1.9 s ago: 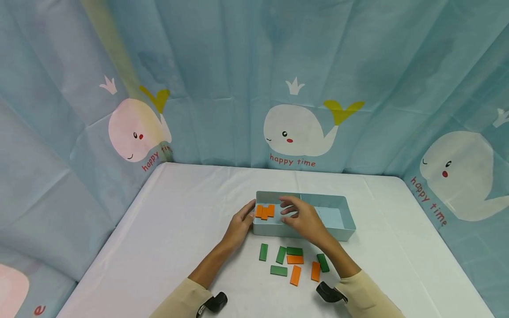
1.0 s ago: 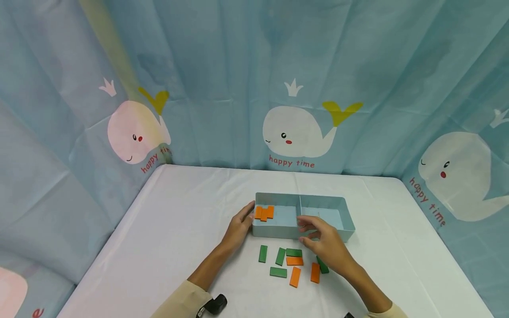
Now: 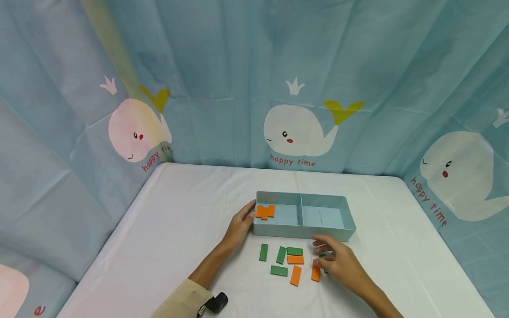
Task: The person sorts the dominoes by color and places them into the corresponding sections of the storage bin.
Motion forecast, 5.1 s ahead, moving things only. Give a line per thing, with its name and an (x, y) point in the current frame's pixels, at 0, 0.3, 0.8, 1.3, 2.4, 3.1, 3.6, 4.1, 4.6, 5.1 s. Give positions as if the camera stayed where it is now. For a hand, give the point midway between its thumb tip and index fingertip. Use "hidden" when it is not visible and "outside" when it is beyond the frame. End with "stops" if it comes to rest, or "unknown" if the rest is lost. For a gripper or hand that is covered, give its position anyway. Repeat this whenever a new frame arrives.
orange domino: (316, 273) (316, 273) (315, 272) (314, 273) (312, 271) (307, 252) (300, 237) (289, 227) (282, 220) (274, 215)
right hand: (308, 251) (311, 255) (309, 267) (307, 273) (305, 268) (301, 250) (295, 235) (283, 224) (276, 216) (267, 211)

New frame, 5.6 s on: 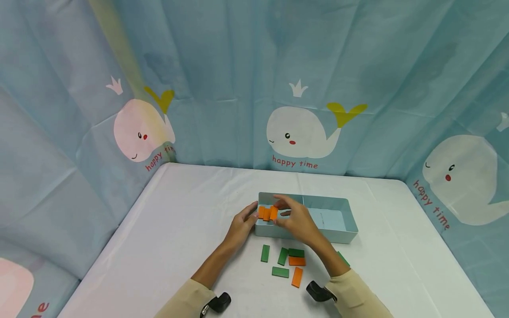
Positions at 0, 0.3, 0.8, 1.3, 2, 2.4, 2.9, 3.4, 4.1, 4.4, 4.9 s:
orange domino: (274, 213) (271, 212) (268, 215) (265, 219) (260, 222) stops
right hand: (268, 209) (265, 208) (261, 211) (260, 215) (258, 215) (260, 212) (265, 212) (270, 221) (283, 241) (286, 250) (293, 259)

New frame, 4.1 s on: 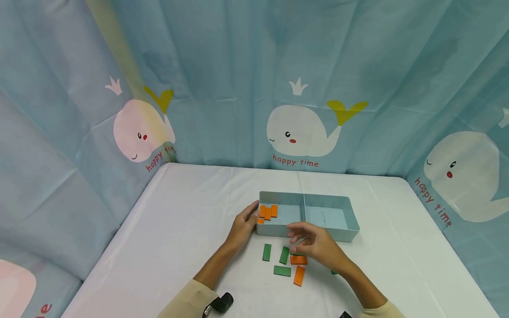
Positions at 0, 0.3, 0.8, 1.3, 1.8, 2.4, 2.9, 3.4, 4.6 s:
orange domino: (299, 276) (299, 276) (299, 276) (299, 276) (299, 276) (298, 276) (298, 277) (298, 275) (296, 246)
right hand: (285, 240) (288, 249) (294, 258) (299, 266) (300, 267) (293, 270) (289, 276) (291, 274) (292, 244)

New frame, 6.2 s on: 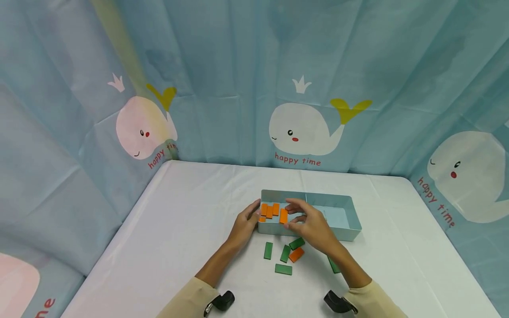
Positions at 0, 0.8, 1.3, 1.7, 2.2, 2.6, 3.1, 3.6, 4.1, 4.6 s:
orange domino: (284, 216) (278, 211) (276, 211) (273, 214) (271, 217) stops
right hand: (279, 214) (274, 208) (271, 207) (270, 209) (267, 213) (267, 212) (269, 208) (276, 205) (282, 214) (286, 230)

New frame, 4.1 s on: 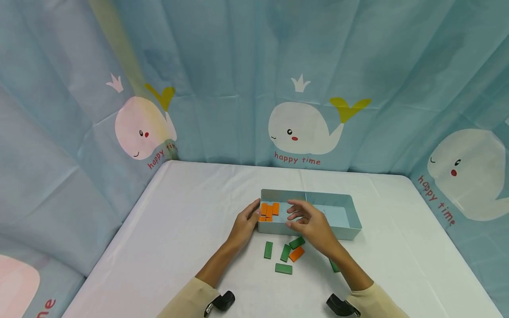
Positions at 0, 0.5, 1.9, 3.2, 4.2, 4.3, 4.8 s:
orange domino: (297, 254) (297, 254) (297, 253) (294, 253) (295, 246) (295, 244) (296, 235)
right hand: (281, 214) (286, 230) (295, 249) (287, 252) (290, 244) (291, 242) (291, 233)

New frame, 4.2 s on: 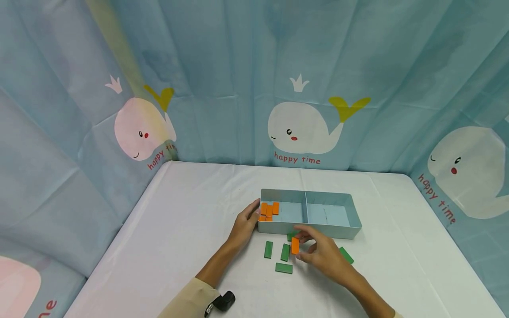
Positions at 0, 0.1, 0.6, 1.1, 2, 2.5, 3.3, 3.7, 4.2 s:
orange domino: (295, 246) (295, 244) (296, 235) (295, 226) (287, 212) (283, 209) (278, 210) (278, 214) (276, 218)
right hand: (290, 243) (290, 242) (291, 232) (290, 223) (284, 210) (279, 206) (273, 208) stops

